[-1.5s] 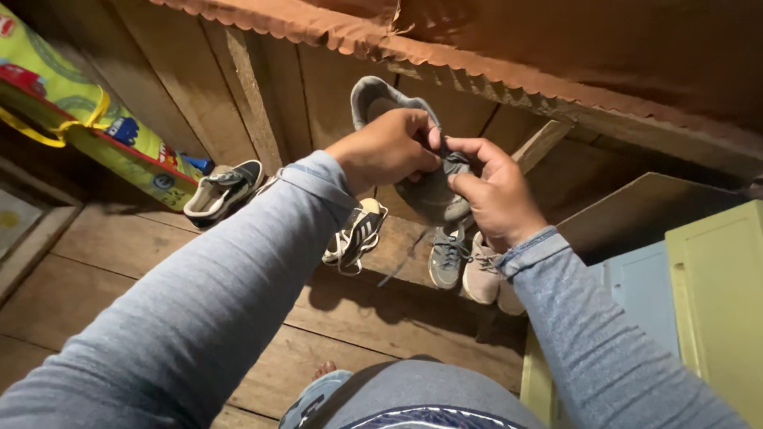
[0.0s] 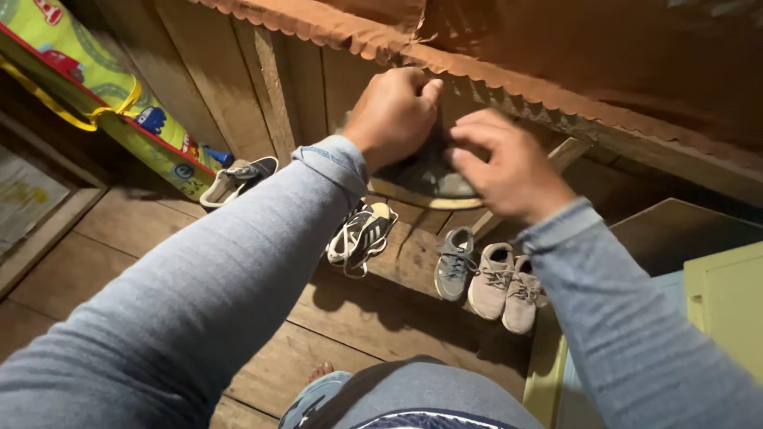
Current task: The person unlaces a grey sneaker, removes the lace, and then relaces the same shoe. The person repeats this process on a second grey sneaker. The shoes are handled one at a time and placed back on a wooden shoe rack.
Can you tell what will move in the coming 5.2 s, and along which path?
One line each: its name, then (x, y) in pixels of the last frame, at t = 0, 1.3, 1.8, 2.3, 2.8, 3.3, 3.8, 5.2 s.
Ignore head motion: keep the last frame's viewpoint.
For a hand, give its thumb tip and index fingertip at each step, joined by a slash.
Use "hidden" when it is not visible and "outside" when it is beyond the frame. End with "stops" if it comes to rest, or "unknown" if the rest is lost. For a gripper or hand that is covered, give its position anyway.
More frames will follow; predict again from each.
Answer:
grey sneaker: (420, 167) (463, 180) (404, 174) (410, 178) (422, 152) (432, 143) (437, 137) (424, 110)
grey shoelace: (436, 149) (429, 233) (461, 185) (416, 204) (430, 208) (445, 200) (434, 193) (424, 167)
left hand: (436, 83)/(427, 95) (443, 167)/(442, 179) (381, 162)/(398, 171) (377, 170)/(411, 183) (387, 151)/(420, 165) (398, 147)/(424, 156) (408, 143)/(411, 143) (409, 135)/(411, 128)
right hand: (460, 162)/(458, 140) (458, 200)/(438, 197) (619, 94)/(585, 121) (444, 161)/(442, 167) (429, 167)/(422, 167) (436, 159)/(428, 162) (443, 155)/(428, 152) (439, 130)/(428, 139)

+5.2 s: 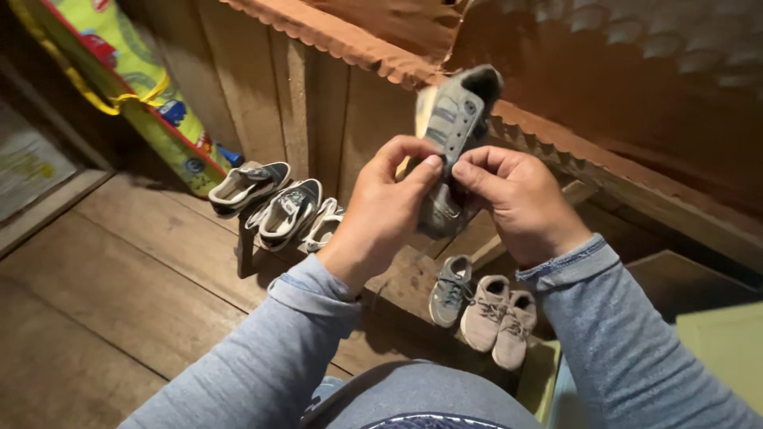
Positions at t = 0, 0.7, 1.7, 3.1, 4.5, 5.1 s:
grey sneaker: (453, 143) (467, 133) (449, 132) (347, 130) (424, 72) (268, 78)
grey shoelace: (446, 197) (464, 192) (440, 201) (441, 213) (453, 164) (389, 180)
left hand: (436, 164)/(437, 158) (456, 170)/(451, 163) (432, 160)/(410, 128) (353, 144)/(356, 126) (426, 49)/(423, 65) (264, 76)/(279, 85)
right hand: (465, 163)/(453, 170) (481, 161)/(470, 168) (450, 164)/(439, 161) (574, 251)/(582, 257) (468, 209)/(474, 192) (504, 244)/(496, 261)

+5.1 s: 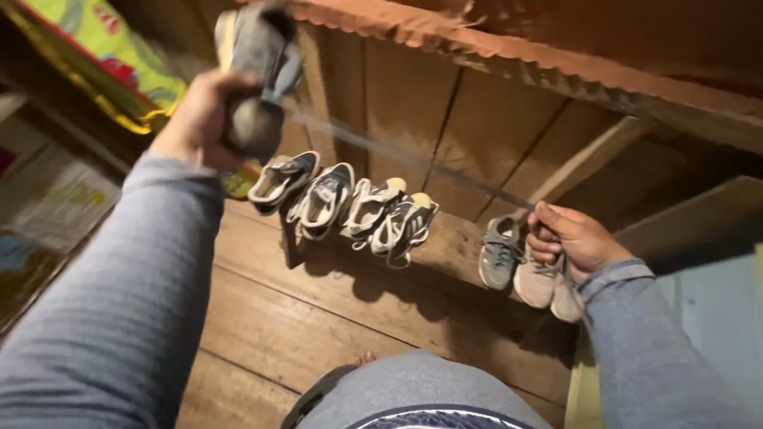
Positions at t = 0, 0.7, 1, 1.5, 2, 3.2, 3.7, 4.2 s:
grey sneaker: (259, 77) (269, 109) (287, 99) (300, 45) (405, 23) outside outside (265, 84)
grey shoelace: (405, 157) (444, 182) (458, 186) (424, 190) (413, 144) (420, 137) (400, 161) (400, 199)
left hand: (253, 76)/(271, 82) (266, 114)/(281, 117) (281, 106)/(291, 98) (292, 44)/(305, 10) (409, 16)/(412, 0) outside outside (255, 89)/(272, 100)
right hand: (540, 205)/(533, 224) (656, 249)/(642, 243) (663, 245)/(659, 240) (595, 258)/(587, 250) (453, 168)/(449, 148) (512, 227)/(507, 240) (419, 209)/(418, 230) (541, 272)/(543, 280)

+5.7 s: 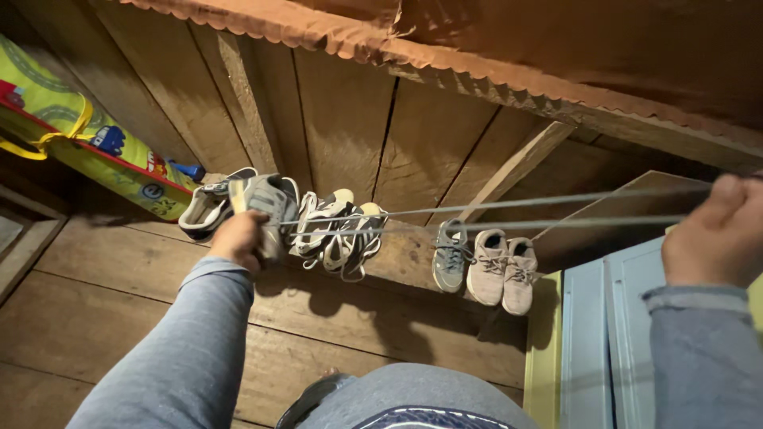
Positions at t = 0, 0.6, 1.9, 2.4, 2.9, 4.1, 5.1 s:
grey sneaker: (269, 212) (268, 200) (356, 139) (368, 144) (351, 118) (370, 119) (360, 157)
grey shoelace: (489, 214) (493, 216) (378, 183) (378, 128) (375, 180) (379, 169) (373, 187)
left hand: (268, 210)/(272, 210) (263, 201)/(285, 198) (350, 144)/(369, 156) (357, 148)/(370, 170) (346, 157)/(360, 148) (329, 116)/(372, 116) (343, 144)/(373, 148)
right hand: (734, 185)/(717, 203) (715, 203)/(698, 211) (382, 125)/(399, 116) (399, 79)/(391, 55) (382, 161)/(386, 166) (384, 145)/(383, 140) (370, 160)/(367, 157)

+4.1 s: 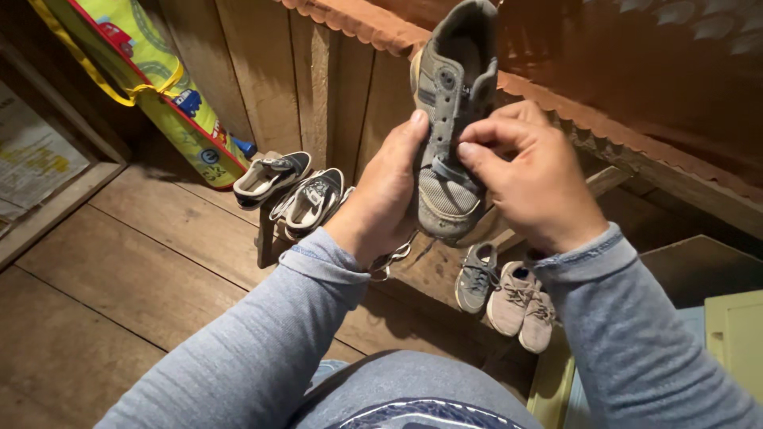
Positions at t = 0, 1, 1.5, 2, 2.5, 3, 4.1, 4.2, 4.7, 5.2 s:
grey sneaker: (453, 125) (428, 160) (330, 140) (359, 112) (338, 98) (392, 111) (371, 145) (369, 147) (339, 128) (450, 133)
grey shoelace: (451, 172) (434, 189) (420, 181) (398, 153) (378, 185) (419, 134) (433, 189) (396, 189) (404, 167) (434, 184)
left hand: (418, 115)/(455, 123) (417, 144)/(440, 154) (342, 149)/(349, 152) (339, 90)/(382, 97) (303, 86)/(352, 84) (337, 72)/(411, 79) (338, 117)/(384, 121) (339, 116)/(386, 125) (308, 102)/(355, 107) (448, 98)/(463, 130)
right hand: (462, 151)/(460, 147) (438, 164)/(435, 161) (576, 195)/(588, 185) (415, 169)/(427, 163) (392, 256)/(396, 253) (445, 141)/(449, 132) (516, 155)/(515, 167) (499, 168)/(498, 171) (545, 192)/(541, 200) (462, 186)/(440, 180)

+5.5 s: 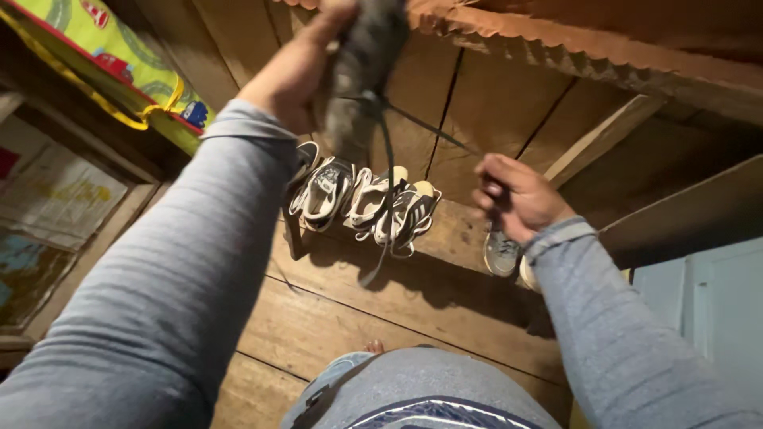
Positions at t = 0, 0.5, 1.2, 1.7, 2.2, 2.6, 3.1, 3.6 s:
grey sneaker: (364, 66) (327, 27) (452, 23) (289, 130) (271, 139) (263, 130) (245, 153) (243, 148)
grey shoelace: (411, 122) (443, 119) (456, 137) (404, 191) (444, 206) (450, 192) (458, 204) (490, 177)
left hand: (346, 0)/(391, 46) outside outside (278, 91)/(309, 112) (259, 102)/(292, 121) (247, 94)/(283, 108) (240, 125)/(261, 144) (233, 113)/(264, 128)
right hand: (494, 162)/(487, 175) (543, 217)/(534, 226) (450, 112)/(444, 146) (526, 215)/(523, 232) (638, 252)/(622, 253) (654, 229)/(651, 239) (692, 209)/(686, 214) outside

